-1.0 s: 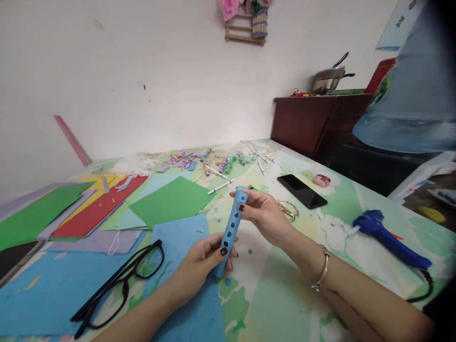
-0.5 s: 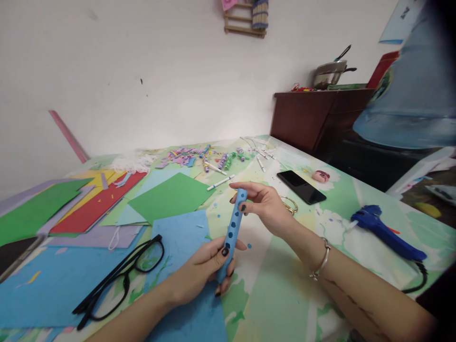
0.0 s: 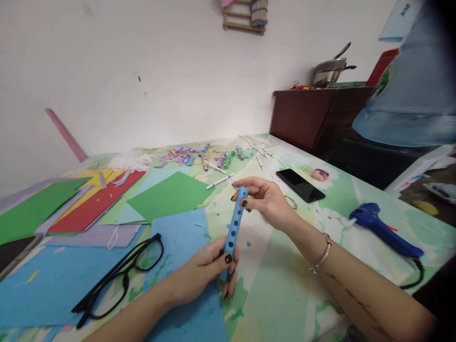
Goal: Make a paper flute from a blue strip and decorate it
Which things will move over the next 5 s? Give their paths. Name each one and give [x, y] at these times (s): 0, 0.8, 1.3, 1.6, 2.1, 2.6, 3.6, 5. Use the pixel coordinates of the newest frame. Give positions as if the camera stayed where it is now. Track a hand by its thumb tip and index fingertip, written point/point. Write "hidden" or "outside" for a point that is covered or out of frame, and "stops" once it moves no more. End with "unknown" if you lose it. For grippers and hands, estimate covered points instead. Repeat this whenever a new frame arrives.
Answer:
blue paper flute with holes: [234, 231] [230, 224] [228, 215] [217, 214] [217, 214] [217, 212] [219, 214] [225, 212]
left hand: [237, 256]/[238, 264] [225, 232]/[229, 252] [220, 228]/[225, 225] [210, 226]/[210, 213] [210, 227]/[212, 215] [206, 222]/[204, 218] [209, 223]/[207, 219] [213, 224]/[211, 219]
right hand: [239, 203]/[234, 187] [241, 200]/[243, 187] [241, 204]/[238, 199] [238, 208]/[239, 202] [236, 208]/[237, 202] [233, 206]/[236, 202] [236, 201]/[234, 198] [238, 195]/[239, 198]

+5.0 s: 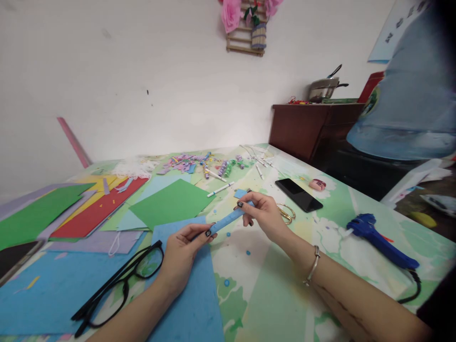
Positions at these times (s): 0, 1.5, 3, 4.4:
blue paper flute with holes: [226, 220] [222, 228] [227, 239] [227, 235]
left hand: [214, 232]/[211, 227] [224, 227]/[231, 234] [232, 245]/[238, 246] [234, 243]/[239, 241]
right hand: [238, 204]/[239, 206] [217, 204]/[209, 196] [223, 221]/[224, 215] [221, 223]/[222, 223]

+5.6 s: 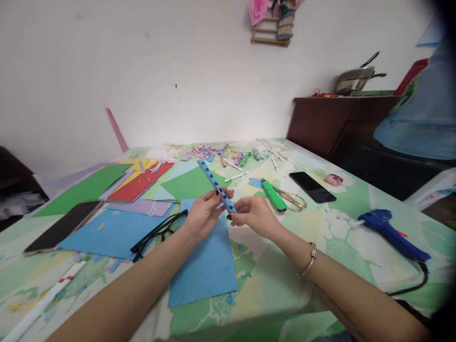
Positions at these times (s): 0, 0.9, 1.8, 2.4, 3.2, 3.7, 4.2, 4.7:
left hand: [224, 189]/[225, 191] [227, 192]/[228, 194] [225, 193]/[228, 194] [225, 193]/[226, 193] [227, 195]/[228, 195] [227, 194]/[230, 198] [228, 196]/[233, 201] [228, 191]/[232, 186]
right hand: [230, 216]/[231, 215] [229, 218]/[232, 225] [226, 218]/[226, 227] [229, 224]/[224, 227] [227, 227]/[221, 227] [223, 226]/[220, 228] [226, 214]/[218, 215] [227, 209]/[220, 213]

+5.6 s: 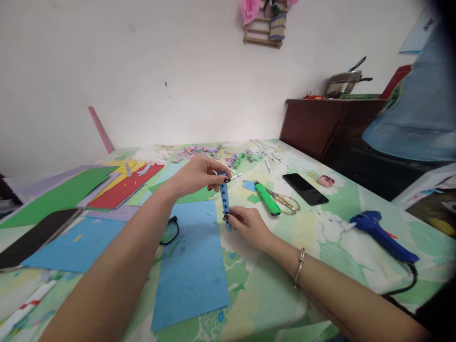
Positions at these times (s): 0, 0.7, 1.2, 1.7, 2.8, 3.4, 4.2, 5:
blue paper flute with holes: [225, 201] [226, 202] [226, 204] [225, 203] [226, 204] [227, 200] [218, 198] [222, 190]
left hand: [232, 180]/[233, 181] [232, 181]/[233, 181] [234, 184]/[234, 184] [232, 183]/[234, 183] [232, 183]/[231, 185] [230, 181]/[231, 181] [219, 170]/[218, 174] [218, 161]/[221, 160]
right hand: [229, 217]/[229, 226] [225, 205]/[225, 200] [224, 204]/[227, 201] [224, 202]/[222, 204] [224, 224]/[226, 221] [226, 222]/[220, 215] [223, 222]/[224, 224] [225, 216]/[223, 219]

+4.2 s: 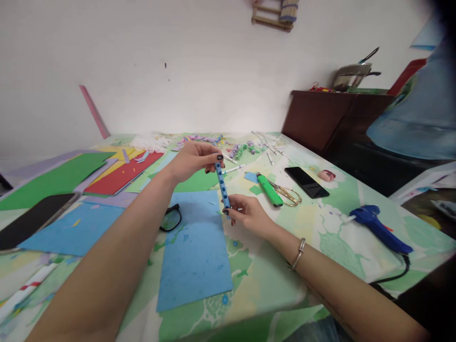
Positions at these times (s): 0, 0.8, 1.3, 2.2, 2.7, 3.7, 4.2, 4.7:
blue paper flute with holes: [222, 186] [226, 179] [227, 183] [218, 201] [218, 202] [220, 202] [222, 206] [223, 206]
dark blue hot glue gun: [376, 227] [376, 227] [376, 227] [376, 227] [376, 227] [375, 224] [372, 225] [365, 224]
left hand: [225, 158]/[224, 162] [224, 149]/[227, 148] [233, 176]/[229, 174] [215, 197]/[215, 194] [215, 199]/[219, 196] [216, 201]/[220, 197] [220, 204]/[223, 202] [221, 204]/[225, 202]
right hand: [226, 211]/[228, 213] [229, 205]/[227, 208] [238, 207]/[230, 201] [229, 207]/[222, 205] [232, 207]/[226, 203] [351, 214]/[358, 209] [362, 225]/[377, 232] [344, 230]/[329, 231]

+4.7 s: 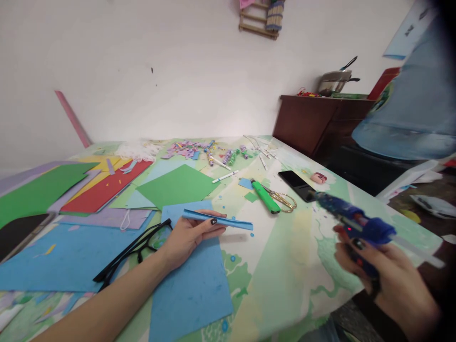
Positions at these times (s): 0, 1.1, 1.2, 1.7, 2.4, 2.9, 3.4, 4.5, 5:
blue paper flute with holes: [219, 219] [214, 221] [214, 222] [212, 220] [214, 218] [216, 217] [216, 217] [211, 222] [210, 222]
dark blue hot glue gun: [358, 225] [273, 243] [273, 243] [276, 244] [287, 246] [296, 247] [298, 248] [280, 248] [275, 248]
left hand: [216, 218]/[220, 215] [218, 222]/[224, 218] [218, 222]/[224, 218] [216, 220]/[222, 216] [213, 217]/[218, 213] [211, 215]/[216, 211] [211, 215]/[216, 211] [218, 222]/[224, 218] [221, 226]/[225, 221]
right hand: [343, 240]/[327, 240] [260, 253]/[261, 278] [260, 253]/[265, 282] [263, 254]/[270, 286] [275, 256]/[282, 298] [283, 256]/[291, 297] [285, 258]/[295, 298] [263, 258]/[276, 294] [258, 260]/[272, 298]

